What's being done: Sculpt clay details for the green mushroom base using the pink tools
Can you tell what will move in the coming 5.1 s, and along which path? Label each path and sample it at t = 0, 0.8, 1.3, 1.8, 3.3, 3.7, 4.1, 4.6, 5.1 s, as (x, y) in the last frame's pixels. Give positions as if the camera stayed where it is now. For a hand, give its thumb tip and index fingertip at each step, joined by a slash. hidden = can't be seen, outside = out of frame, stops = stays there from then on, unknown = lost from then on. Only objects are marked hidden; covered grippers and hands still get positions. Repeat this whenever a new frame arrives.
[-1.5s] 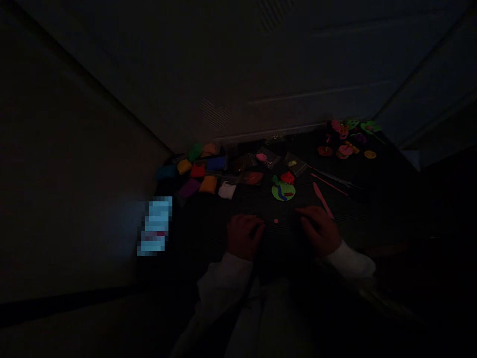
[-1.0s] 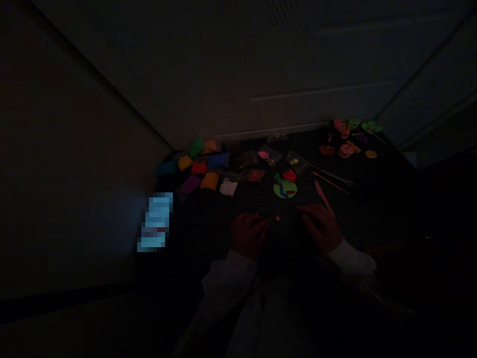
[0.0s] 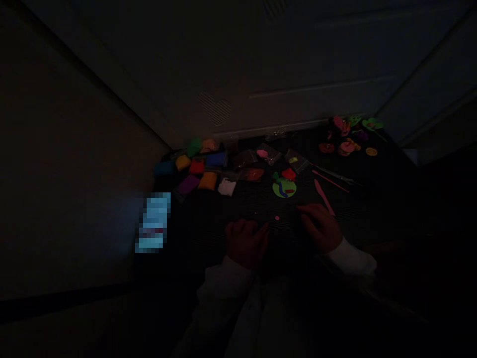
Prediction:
left hand: (266, 235)/(269, 225) (263, 234)/(267, 224) (264, 222)/(263, 221) (267, 227)/(265, 223) (271, 234)/(272, 229) (268, 226)/(270, 222) (269, 226)/(273, 221) (272, 233)/(274, 219) (272, 234)/(273, 220)
right hand: (304, 217)/(297, 207) (304, 217)/(297, 208) (304, 217)/(296, 208) (293, 224)/(287, 214) (280, 232)/(277, 229) (292, 222)/(288, 218) (296, 219)/(293, 215) stops

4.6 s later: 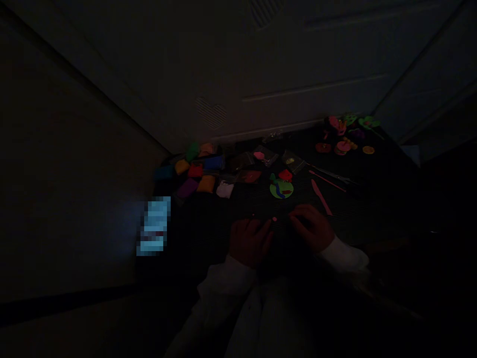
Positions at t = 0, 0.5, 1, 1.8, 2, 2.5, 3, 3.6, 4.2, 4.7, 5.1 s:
left hand: (270, 235)/(272, 221) (270, 236)/(271, 222) (269, 235)/(270, 221) (256, 222)/(257, 215) (253, 217)/(252, 211) (254, 222)/(255, 217) (257, 234)/(257, 221) stops

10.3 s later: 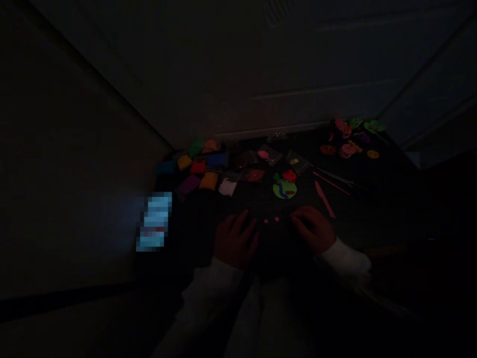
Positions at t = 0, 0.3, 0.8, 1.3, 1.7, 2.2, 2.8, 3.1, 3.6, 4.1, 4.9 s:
left hand: (255, 235)/(256, 221) (254, 234)/(255, 219) (252, 220)/(254, 215) (253, 220)/(256, 218) (253, 220)/(256, 218) (266, 223)/(267, 219) (267, 222)/(268, 218) (267, 222)/(268, 220) (267, 222)/(272, 214) (266, 219)/(265, 216) (265, 220)/(266, 213)

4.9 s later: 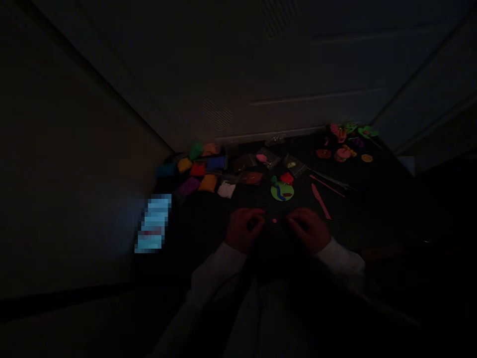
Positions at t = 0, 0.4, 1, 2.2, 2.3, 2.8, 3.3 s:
left hand: (263, 222)/(263, 214) (262, 220)/(262, 215) (263, 225)/(264, 210) (266, 224)/(262, 206) (267, 225)/(262, 207) (270, 227)/(275, 219) (275, 221)/(277, 218)

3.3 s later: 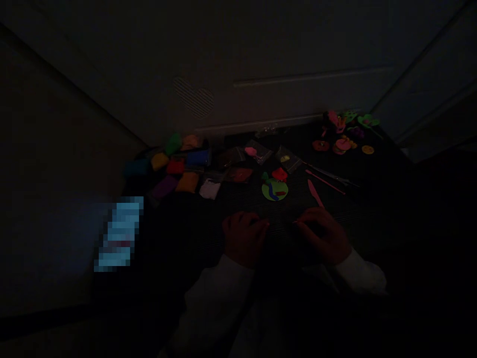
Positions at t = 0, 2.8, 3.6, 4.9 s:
left hand: (266, 226)/(269, 221) (263, 302)/(267, 275) (264, 238)/(267, 227) (265, 239)/(266, 228)
right hand: (300, 225)/(298, 221) (279, 219)/(277, 219) (270, 220)/(272, 220) (271, 221)/(273, 221)

